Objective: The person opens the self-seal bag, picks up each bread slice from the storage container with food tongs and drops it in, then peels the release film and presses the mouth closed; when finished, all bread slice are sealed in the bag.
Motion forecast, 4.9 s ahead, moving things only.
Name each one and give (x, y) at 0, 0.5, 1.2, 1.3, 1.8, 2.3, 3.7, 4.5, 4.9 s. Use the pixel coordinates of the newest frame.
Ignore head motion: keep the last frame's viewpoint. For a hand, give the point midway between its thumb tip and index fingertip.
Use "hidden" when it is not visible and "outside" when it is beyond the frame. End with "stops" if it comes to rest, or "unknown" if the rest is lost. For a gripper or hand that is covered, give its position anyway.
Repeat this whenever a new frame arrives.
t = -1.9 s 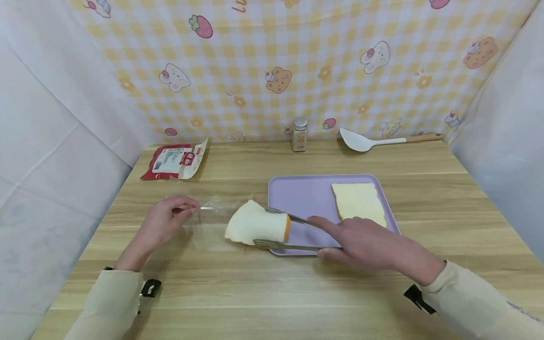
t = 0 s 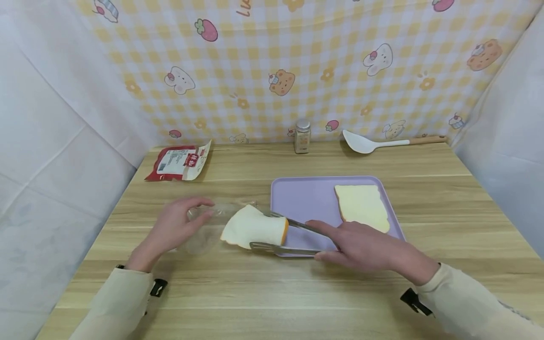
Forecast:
metal food tongs: (298, 238) (295, 240) (289, 241) (289, 241) (290, 238) (288, 238) stops
left hand: (208, 210) (224, 210) (225, 209) (226, 209) (228, 206) (217, 209) (217, 211) (218, 213) (211, 204)

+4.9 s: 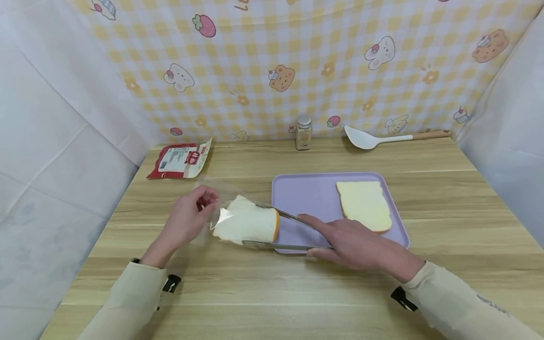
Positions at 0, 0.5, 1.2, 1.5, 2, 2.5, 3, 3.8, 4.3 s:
metal food tongs: (289, 231) (291, 231) (288, 232) (287, 233) (284, 235) (283, 231) (276, 230) (274, 230) (268, 228)
white bread slice: (245, 222) (247, 220) (244, 220) (243, 221) (239, 224) (239, 220) (234, 222) (231, 222) (227, 222)
left hand: (212, 202) (211, 200) (222, 208) (219, 202) (217, 197) (217, 197) (221, 200) (219, 204) (217, 205)
right hand: (300, 237) (301, 237) (299, 239) (299, 240) (295, 240) (293, 237) (286, 236) (282, 234) (277, 232)

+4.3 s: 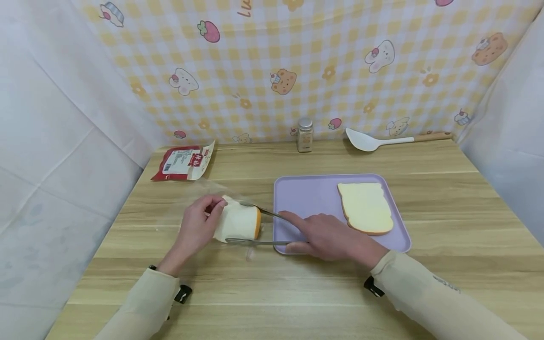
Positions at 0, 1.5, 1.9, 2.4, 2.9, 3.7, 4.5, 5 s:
metal food tongs: (270, 229) (268, 228) (266, 229) (262, 228) (264, 226) (261, 225) (256, 225) (253, 226)
white bread slice: (230, 222) (228, 221) (224, 225) (222, 225) (223, 221) (221, 217) (217, 219) (215, 221)
left hand: (220, 205) (217, 218) stops
right hand: (279, 232) (276, 232) (275, 232) (271, 231) (272, 228) (268, 227) (263, 228) (260, 228)

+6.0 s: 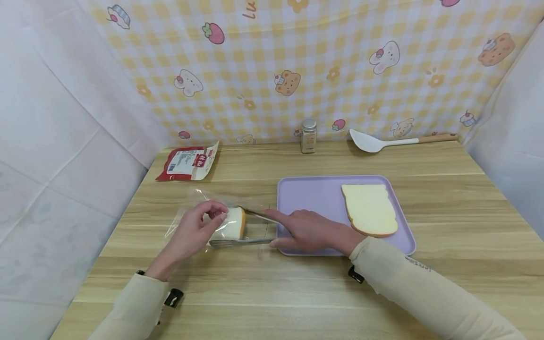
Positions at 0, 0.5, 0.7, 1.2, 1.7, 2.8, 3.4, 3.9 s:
left hand: (222, 216) (182, 200) (181, 207) (188, 211) (196, 200) (219, 224) (215, 218) (212, 218)

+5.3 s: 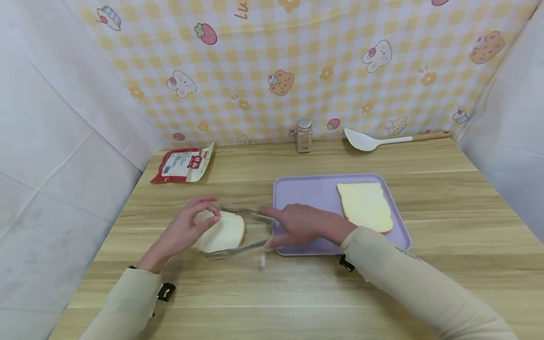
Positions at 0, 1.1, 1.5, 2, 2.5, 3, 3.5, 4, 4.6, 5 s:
metal food tongs: (252, 230) (292, 217) (326, 200) (396, 222) (398, 242) (393, 239) (389, 236) (389, 238) (388, 238) (369, 232)
pale yellow bread slice: (365, 207) (365, 207) (365, 207) (365, 207) (365, 207) (365, 207) (365, 203) (367, 204) (355, 195) (329, 197)
clear self-seal bag: (222, 230) (226, 223) (224, 220) stops
left hand: (213, 221) (212, 208) (207, 206) (202, 201) (206, 202) (208, 205) stops
right hand: (259, 230) (297, 219) (339, 206) (405, 231) (411, 259) (409, 256) (402, 252) (399, 257) (397, 255) (384, 250)

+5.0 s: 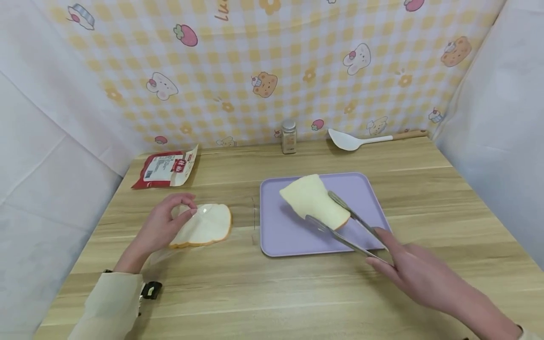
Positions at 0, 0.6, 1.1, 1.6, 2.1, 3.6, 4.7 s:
metal food tongs: (354, 230) (313, 232) (303, 232) (298, 232) (296, 232) (289, 233) (282, 226)
pale yellow bread slice: (314, 201) (269, 218) (255, 224) (249, 227) (249, 228) (239, 229) (232, 225)
left hand: (189, 212) (192, 212) (191, 213) (192, 213) (194, 215) (206, 223) (203, 221)
right hand: (368, 247) (328, 239) (314, 237) (310, 236) (309, 234) (303, 235) (294, 229)

